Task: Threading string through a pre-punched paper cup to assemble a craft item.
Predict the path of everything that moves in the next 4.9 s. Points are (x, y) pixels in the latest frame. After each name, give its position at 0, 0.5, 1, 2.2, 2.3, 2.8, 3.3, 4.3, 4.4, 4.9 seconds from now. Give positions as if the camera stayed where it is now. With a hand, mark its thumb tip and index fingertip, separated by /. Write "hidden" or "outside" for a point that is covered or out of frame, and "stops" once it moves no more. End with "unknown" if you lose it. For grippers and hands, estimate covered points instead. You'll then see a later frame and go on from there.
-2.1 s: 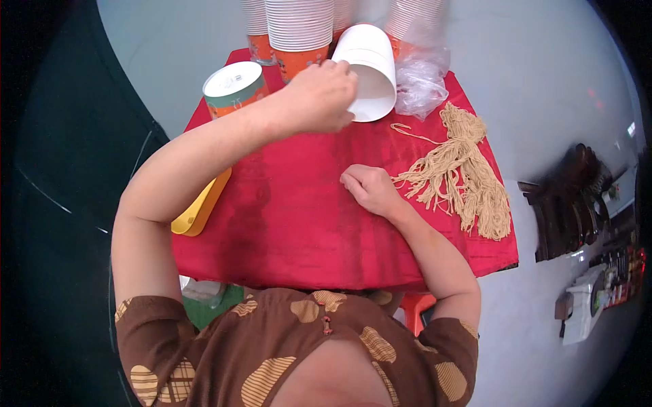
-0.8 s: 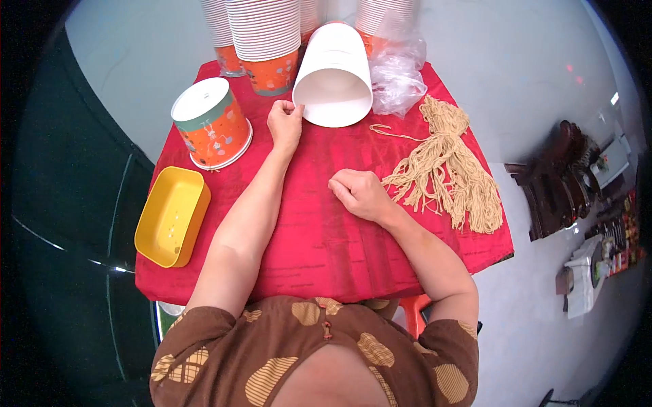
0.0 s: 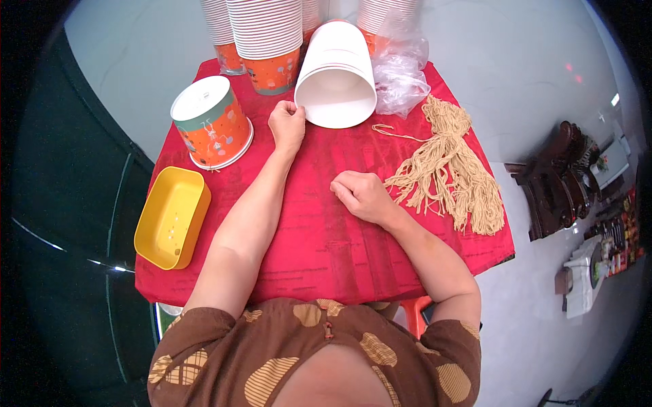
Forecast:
orange Halloween paper cup: (335, 96) (338, 103) (337, 134) (276, 155) (278, 156) (292, 147) stops
single tan string: hidden hidden hidden hidden hidden (381, 188) (382, 187) (337, 211) (338, 214) (336, 228)
left hand: (299, 107)/(296, 111) (302, 117)/(299, 116) (295, 160)/(292, 169) (321, 216)/(308, 212) (318, 214)/(306, 209) (318, 211)/(305, 210) (318, 211)/(306, 210) (325, 211)/(321, 217) (328, 214)/(323, 222) (330, 229)/(322, 229)
right hand: (334, 187)/(337, 188) (331, 186)/(337, 187) (337, 175)/(338, 170) (319, 199)/(321, 189) (319, 202)/(322, 188) (387, 181)/(390, 181) (385, 191)/(390, 190) (349, 208)/(354, 207) (347, 213)/(347, 211) (341, 229)/(344, 230)

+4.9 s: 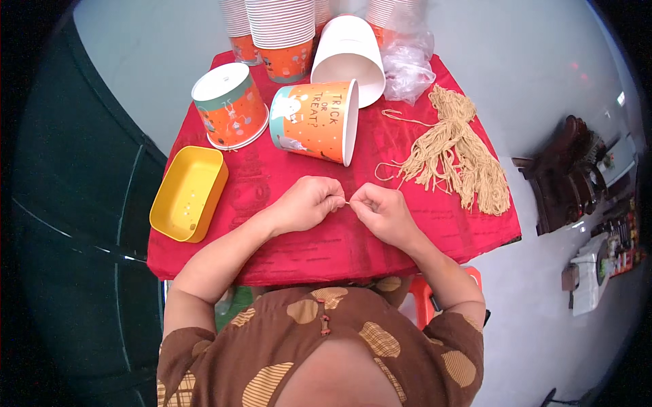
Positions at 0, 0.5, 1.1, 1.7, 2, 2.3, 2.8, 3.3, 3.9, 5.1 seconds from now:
orange Halloween paper cup: (315, 121) (324, 110) (303, 145) (312, 165) (307, 162) (307, 160) (301, 158) (286, 141) (295, 127) (309, 121)
single tan string: (348, 202) (388, 213) (364, 206) (345, 191) (341, 186) (339, 186) (339, 187) (330, 180) (366, 191) (339, 159)
left hand: (343, 203)/(335, 204) (337, 160)/(349, 146) (285, 177)/(282, 174) (304, 165)/(303, 161) (318, 175)/(325, 168) (319, 181)/(330, 172) (326, 184)/(325, 187) (317, 172)/(314, 175) (322, 162)/(319, 166) (331, 158)/(328, 162)
right hand: (354, 203)/(356, 205) (343, 249)/(343, 247) (368, 212)/(373, 214) (350, 198)/(355, 203) (344, 193)/(350, 198) (342, 192)/(348, 196) (345, 182)/(345, 190) (334, 168)/(347, 189) (335, 150)/(342, 166) (342, 162)/(341, 158)

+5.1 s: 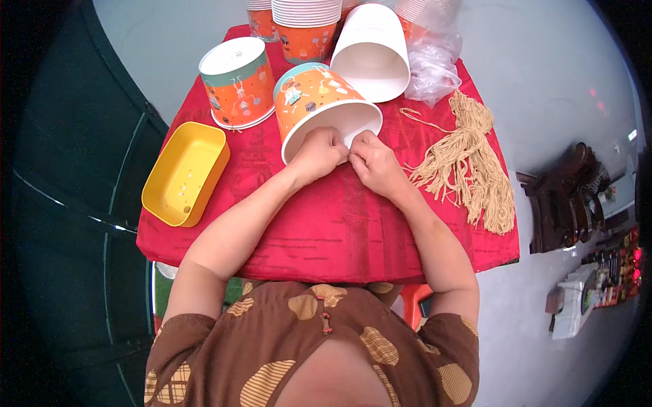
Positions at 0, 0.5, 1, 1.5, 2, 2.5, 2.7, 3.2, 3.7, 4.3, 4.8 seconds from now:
single tan string: (349, 153) (349, 157) (342, 167) (345, 174) (343, 175) (343, 175) (340, 173) (341, 173) (345, 172) stops
right hand: (352, 157)/(352, 153) (354, 154)/(356, 154) (342, 182)/(346, 183) (357, 155)/(356, 146) (352, 156)/(352, 150) (354, 155)/(354, 155) (353, 158)/(351, 159) (351, 163)/(350, 162) (350, 155)/(350, 149) stops

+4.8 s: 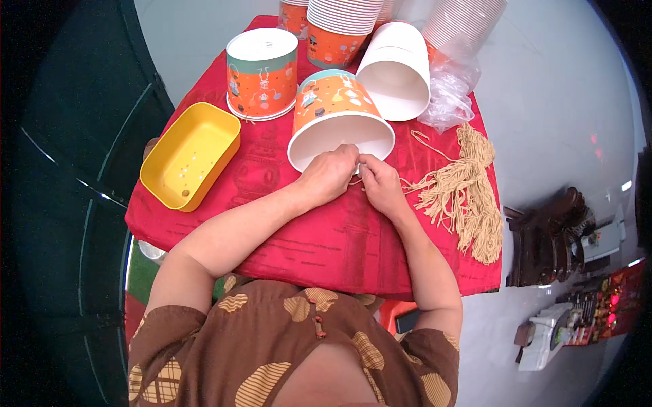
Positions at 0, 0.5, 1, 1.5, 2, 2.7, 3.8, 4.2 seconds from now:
single tan string: (354, 182) (351, 182) (349, 178) (349, 179) (353, 176) (349, 181) (370, 181) (357, 181)
left hand: (348, 168)/(349, 159) (349, 164)/(347, 162) (343, 160)/(344, 160) (342, 155)/(339, 154) (352, 167)/(347, 173) (350, 168)/(343, 176) (355, 162)/(340, 179) (354, 161)/(339, 178)
right hand: (362, 167)/(357, 160) (357, 171)/(358, 167) (356, 176)/(358, 175) (358, 181)/(358, 179) (358, 181)/(359, 179) (355, 185)/(357, 184) (383, 186)/(388, 185) (363, 192)/(369, 193)

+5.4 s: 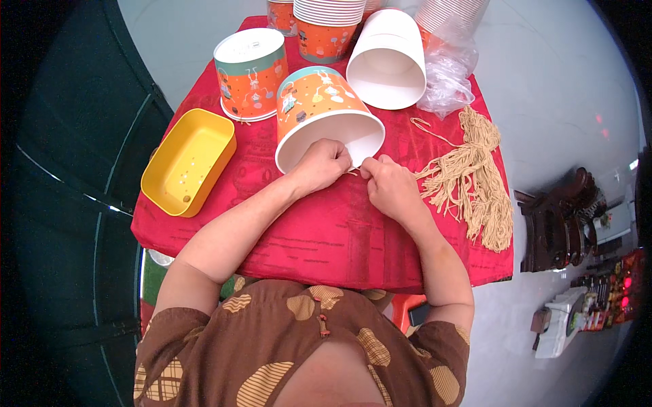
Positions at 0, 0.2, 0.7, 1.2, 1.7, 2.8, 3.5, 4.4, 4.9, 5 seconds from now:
single tan string: (354, 172) (355, 172) (353, 173) (357, 169) (354, 167) (398, 189) stops
right hand: (376, 177)/(370, 172) (372, 179)/(368, 177) (359, 172)/(363, 174) (365, 171)/(367, 173) (358, 169)/(364, 163) (351, 170)/(355, 167) (348, 169)/(353, 163) stops

